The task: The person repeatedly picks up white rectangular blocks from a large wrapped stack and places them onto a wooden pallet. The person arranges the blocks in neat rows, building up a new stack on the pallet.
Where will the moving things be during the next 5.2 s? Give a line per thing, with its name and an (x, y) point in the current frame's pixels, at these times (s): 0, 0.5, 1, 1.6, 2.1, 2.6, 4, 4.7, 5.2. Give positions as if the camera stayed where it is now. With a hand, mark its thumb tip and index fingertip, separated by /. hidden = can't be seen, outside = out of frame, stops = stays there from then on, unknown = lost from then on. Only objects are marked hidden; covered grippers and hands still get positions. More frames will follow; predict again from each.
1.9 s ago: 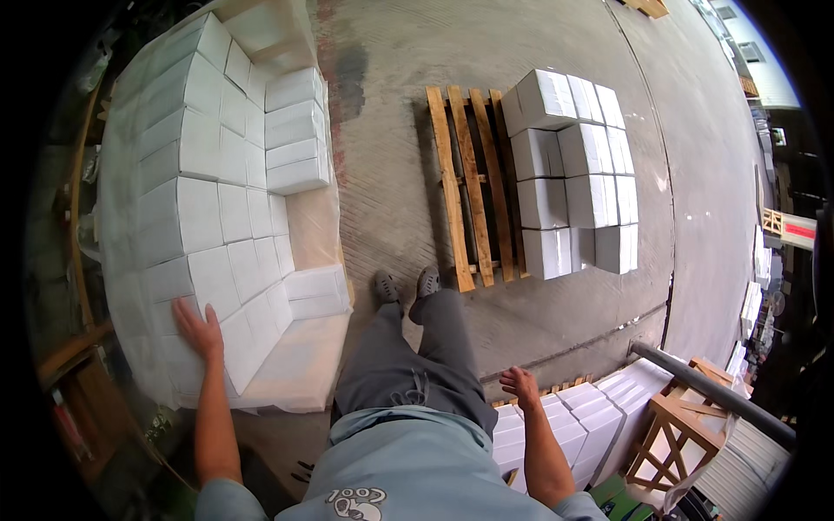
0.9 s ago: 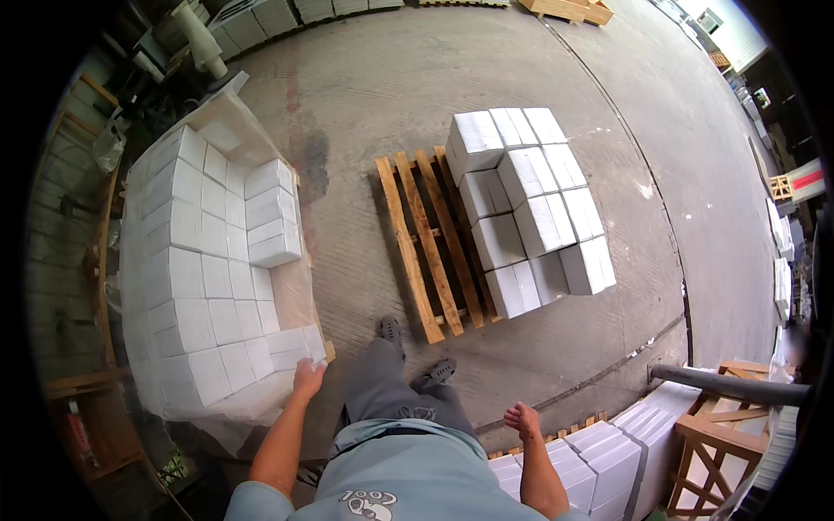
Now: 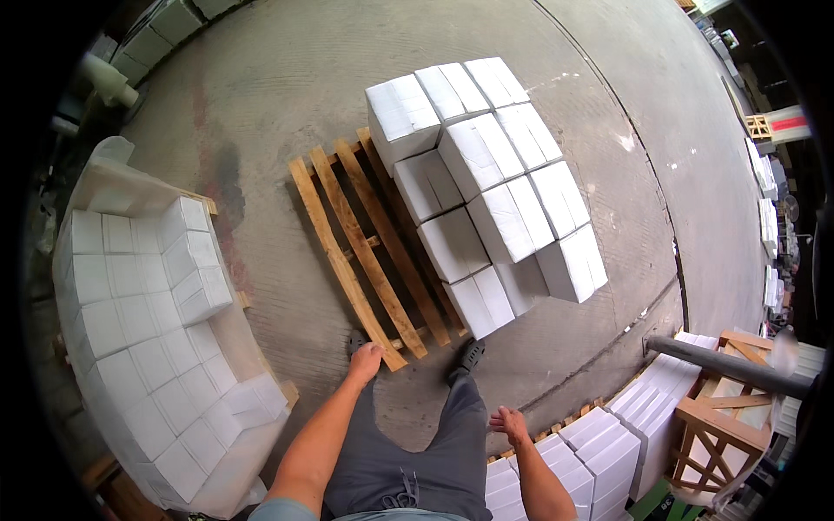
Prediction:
white cardboard box: (480, 302) (480, 302) (476, 299) (460, 306) (444, 333) (369, 391) (240, 369) (244, 370) (233, 369)
left hand: (380, 346)/(377, 347) (447, 283)/(437, 286) (449, 282)/(440, 286) (421, 290)/(428, 292) (403, 328)/(410, 328) (337, 410)/(344, 402) (231, 400)/(238, 394) (225, 380)/(221, 381) (218, 355)/(219, 357)
right hand: (500, 408)/(497, 411) (511, 300)/(507, 308) (509, 308)/(503, 310) (503, 312)/(493, 312) (483, 325)/(477, 327) (406, 361)/(404, 361) (251, 337)/(258, 344) (247, 341)/(259, 348) (259, 349)/(260, 350)

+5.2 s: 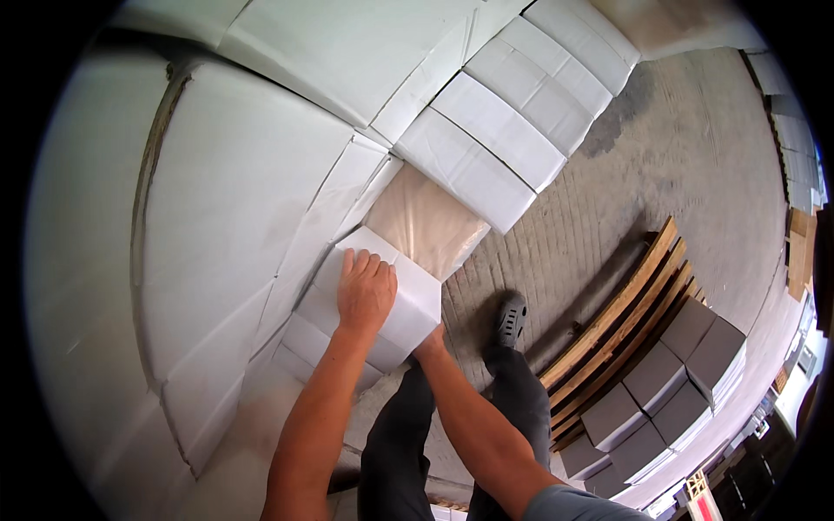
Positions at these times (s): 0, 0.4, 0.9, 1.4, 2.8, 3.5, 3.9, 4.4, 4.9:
left hand: (392, 269)/(387, 271) (383, 262)/(378, 261) outside/(391, 516) unknown
right hand: (426, 298)/(415, 288) (425, 300)/(408, 293) (568, 370)/(550, 369) (584, 499)/(569, 495) outside outside outside outside outside

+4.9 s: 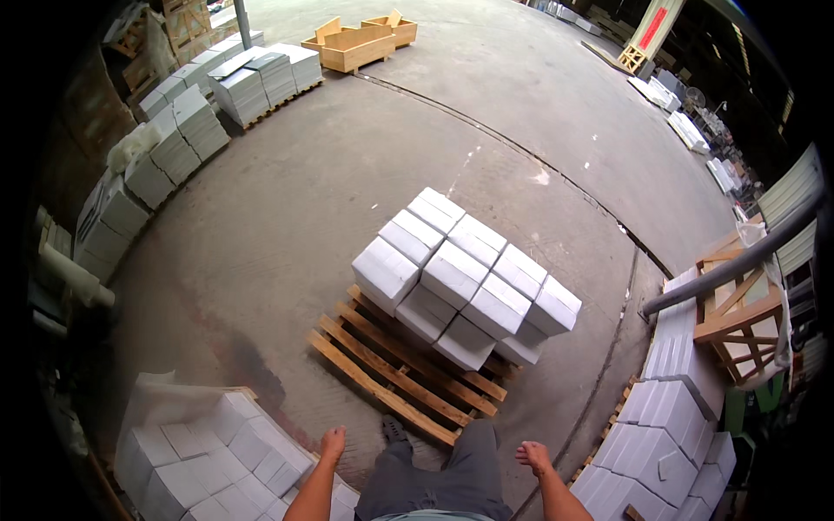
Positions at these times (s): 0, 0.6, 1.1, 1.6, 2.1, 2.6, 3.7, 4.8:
white cardboard box: (464, 343) (464, 343) (462, 347) (457, 352) (457, 360) (454, 364) (339, 480) (319, 492)
left hand: (341, 428)/(341, 433) (420, 374)/(419, 378) (438, 341)/(434, 348) (429, 353)/(428, 354) (429, 357)/(429, 354) (421, 363)/(422, 361) (340, 512)/(343, 505) outside/(334, 517)
right hand: (524, 443)/(522, 444) (496, 367)/(495, 370) (488, 339)/(488, 340) (487, 351)/(488, 355) (489, 349)/(480, 353) (483, 351)/(477, 354) (345, 444)/(348, 444) (323, 462)/(326, 468)

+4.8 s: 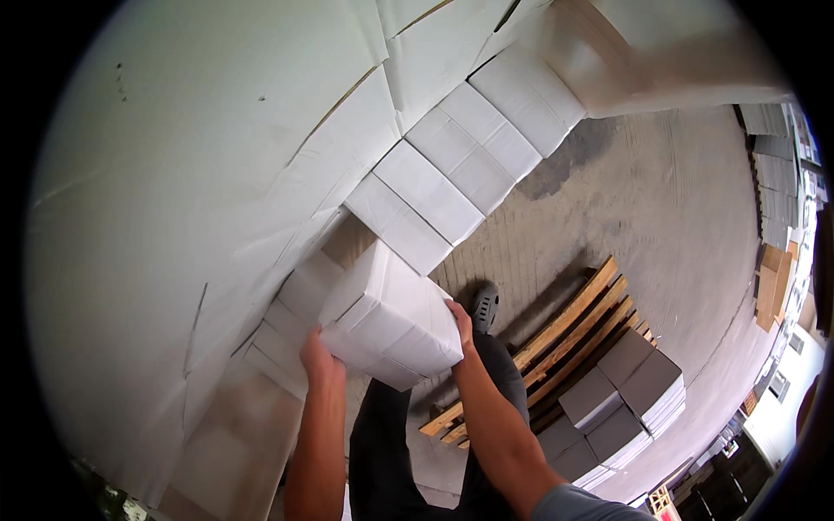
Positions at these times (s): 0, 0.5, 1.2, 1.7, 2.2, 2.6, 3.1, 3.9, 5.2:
white cardboard box: (390, 317) (358, 277) (362, 270) stops
left hand: (314, 323)/(323, 321) (307, 283)/(311, 279) (295, 440)/(271, 399) unknown
right hand: (446, 302)/(430, 301) (422, 280)/(406, 267) (499, 340)/(487, 337) (564, 465)/(551, 461) (489, 518)/(477, 508) outside outside outside outside

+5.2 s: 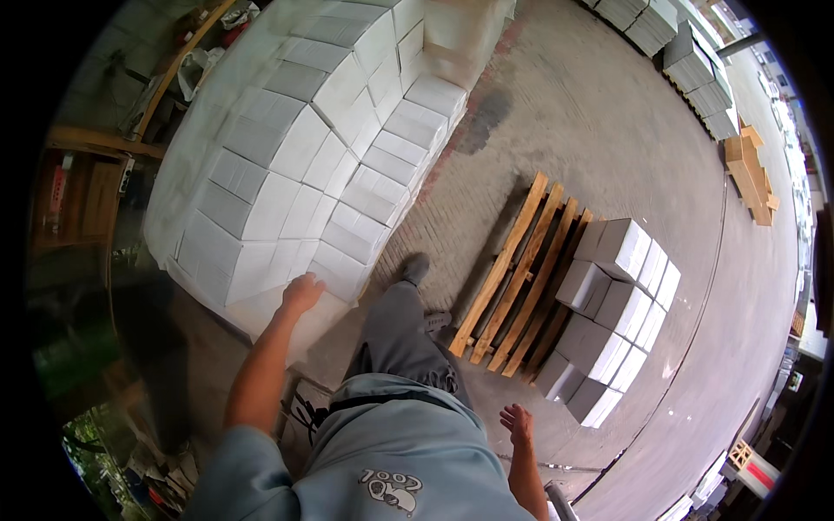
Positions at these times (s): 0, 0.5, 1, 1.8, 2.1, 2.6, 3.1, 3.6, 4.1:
left hand: (324, 283)/(314, 277) (334, 296)/(329, 297) (360, 294)/(356, 297) (442, 219)/(433, 226) (490, 209)/(481, 213) (532, 239)/(523, 241) (572, 251)/(563, 254) (630, 216)/(621, 221) (619, 212)/(615, 218)
right hand: (518, 405)/(513, 404) (515, 399)/(509, 396) (507, 404)/(500, 401) (526, 388)/(517, 387) (534, 396)/(524, 394) (572, 378)/(562, 377) (603, 320)/(592, 319) (634, 276)/(621, 277) (629, 275)/(619, 277)

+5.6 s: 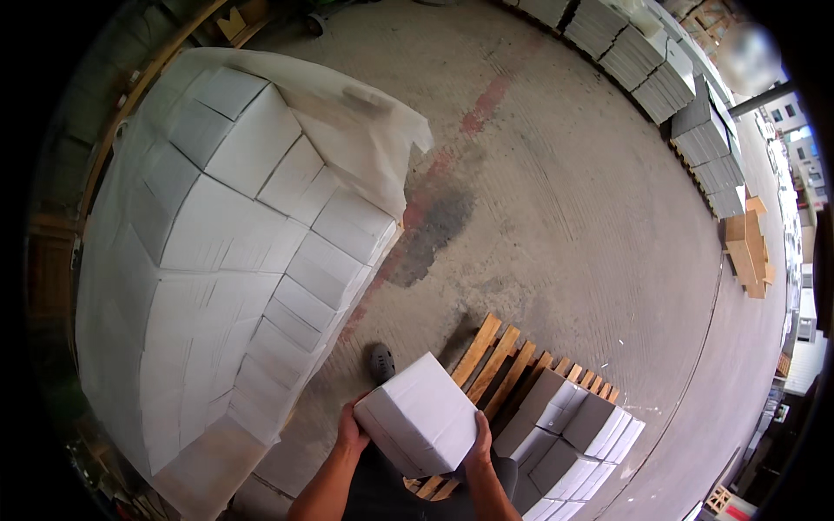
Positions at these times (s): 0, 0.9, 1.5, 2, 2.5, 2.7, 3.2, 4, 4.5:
white cardboard box: (417, 417) (358, 252) (354, 228) (352, 222) stops
left hand: (355, 401)/(371, 394) (303, 242)/(313, 243) (322, 225)/(319, 232) (328, 218)/(320, 228) (298, 242)/(295, 243) (225, 245)/(221, 224) (190, 243)/(169, 214) (198, 237)/(176, 201) (272, 301)/(249, 265)
right hand: (480, 413)/(465, 410) (416, 242)/(398, 244) (408, 236)/(395, 233) (414, 240)/(405, 238) (487, 330)/(481, 337) (482, 409)/(474, 416) (462, 440)/(463, 444) (400, 504)/(392, 500) outside/(397, 518)

